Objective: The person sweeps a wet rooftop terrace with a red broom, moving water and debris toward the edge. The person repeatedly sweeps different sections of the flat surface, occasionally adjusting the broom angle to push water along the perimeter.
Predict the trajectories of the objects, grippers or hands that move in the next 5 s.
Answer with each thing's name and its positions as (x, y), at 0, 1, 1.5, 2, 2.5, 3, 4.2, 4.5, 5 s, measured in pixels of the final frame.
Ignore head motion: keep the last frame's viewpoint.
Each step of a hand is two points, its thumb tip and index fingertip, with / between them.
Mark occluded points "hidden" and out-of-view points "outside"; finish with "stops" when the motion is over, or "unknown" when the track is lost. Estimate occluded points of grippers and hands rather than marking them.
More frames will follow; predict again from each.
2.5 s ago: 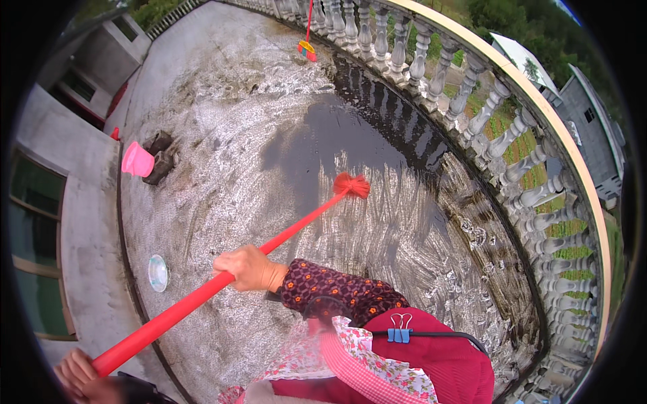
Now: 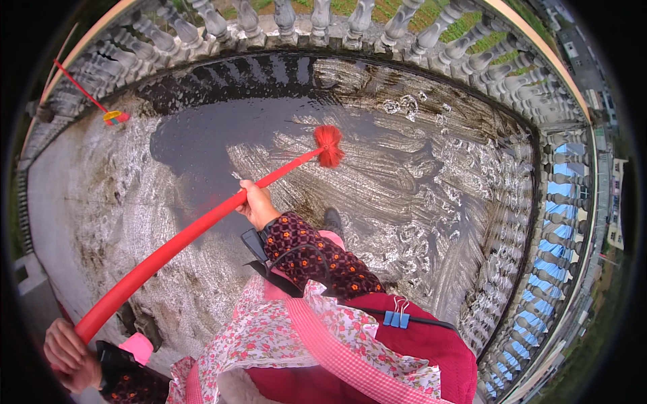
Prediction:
red long-handled broom with red bristles: (235, 201) (252, 62) (209, 68) (268, 43) (222, 22) (245, 54) (248, 32) (254, 21) (214, 80)
right hand: (245, 179)/(245, 187) (257, 83)/(255, 92) (197, 95)/(197, 100) (306, 63)/(305, 66) (203, 57)/(204, 61) (272, 69)/(273, 74) (228, 63)/(227, 69) (230, 54)/(228, 58) (244, 92)/(245, 95)

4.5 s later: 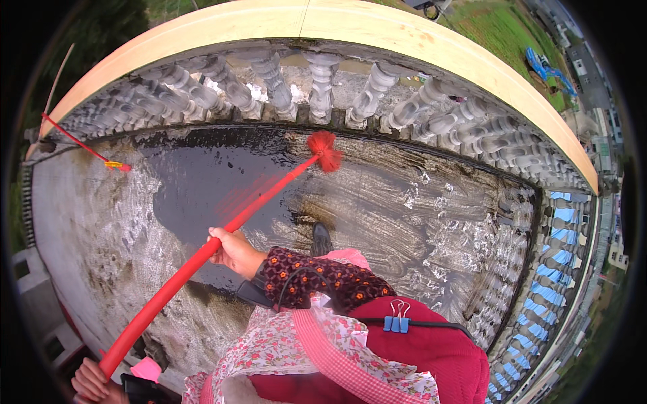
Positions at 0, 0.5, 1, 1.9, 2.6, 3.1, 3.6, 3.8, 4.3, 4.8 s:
red long-handled broom with red bristles: (231, 227) (209, 274) (211, 310) (191, 330) (199, 362) (173, 401) (168, 389) (170, 392) outside outside
right hand: (215, 225)/(215, 232) (238, 232)/(238, 237) (265, 251)/(265, 258) (263, 265)/(263, 271) (229, 296)/(233, 301) (323, 248)/(325, 243) (372, 255)/(373, 253) (375, 257)/(377, 256) (365, 251)/(366, 250) (372, 254)/(374, 253)

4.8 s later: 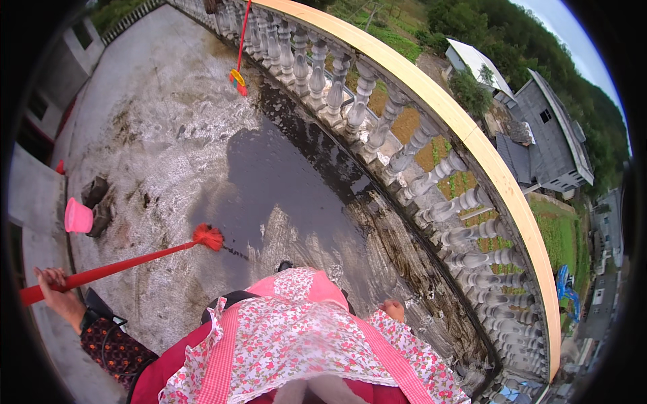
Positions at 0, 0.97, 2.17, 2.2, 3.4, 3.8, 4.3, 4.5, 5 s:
red long-handled broom with red bristles: (116, 267) (106, 270) (110, 236) (108, 232) (112, 75) (119, 56) (135, 42) (136, 41) (148, 28)
scrub brush with yellow head and red handle: (243, 38) (243, 38) (243, 38) (243, 38) (243, 38) (243, 38) (257, 28) (253, 29) (236, 15)
left hand: (38, 265)/(49, 277) (77, 264)/(82, 273) (60, 232)/(66, 235) (61, 224)/(66, 228) (92, 78)/(94, 78) (122, 53)/(122, 56) (140, 39)/(139, 42) (140, 38)/(139, 41) (153, 27)/(151, 29)
right hand: (386, 300)/(386, 301) (368, 269)/(368, 270) (284, 141)/(287, 143) (281, 138)/(284, 140) (225, 47)/(229, 46) (232, 34)/(238, 31) outside outside outside

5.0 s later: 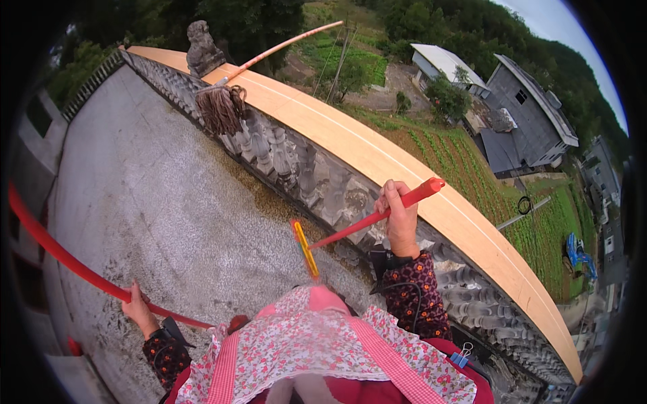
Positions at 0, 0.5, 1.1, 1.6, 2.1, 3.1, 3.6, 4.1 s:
red long-handled broom with red bristles: (123, 295) (145, 241) (234, 235) (348, 179) (387, 155) (364, 154) (443, 154) (443, 154)
scrub brush with yellow head and red handle: (364, 223) (372, 267) (458, 360) (420, 399) outside outside outside outside
left hand: (131, 279)/(134, 292) (150, 231)/(148, 243) (218, 187)/(207, 204) (324, 140)/(314, 146) (371, 151)/(362, 150) (348, 153)/(334, 152) (422, 182)/(417, 166) (427, 194)/(420, 186)
right hand: (383, 187)/(378, 196) (416, 266)/(413, 269) (501, 366)/(498, 364) (468, 395)/(467, 394) outside outside outside outside

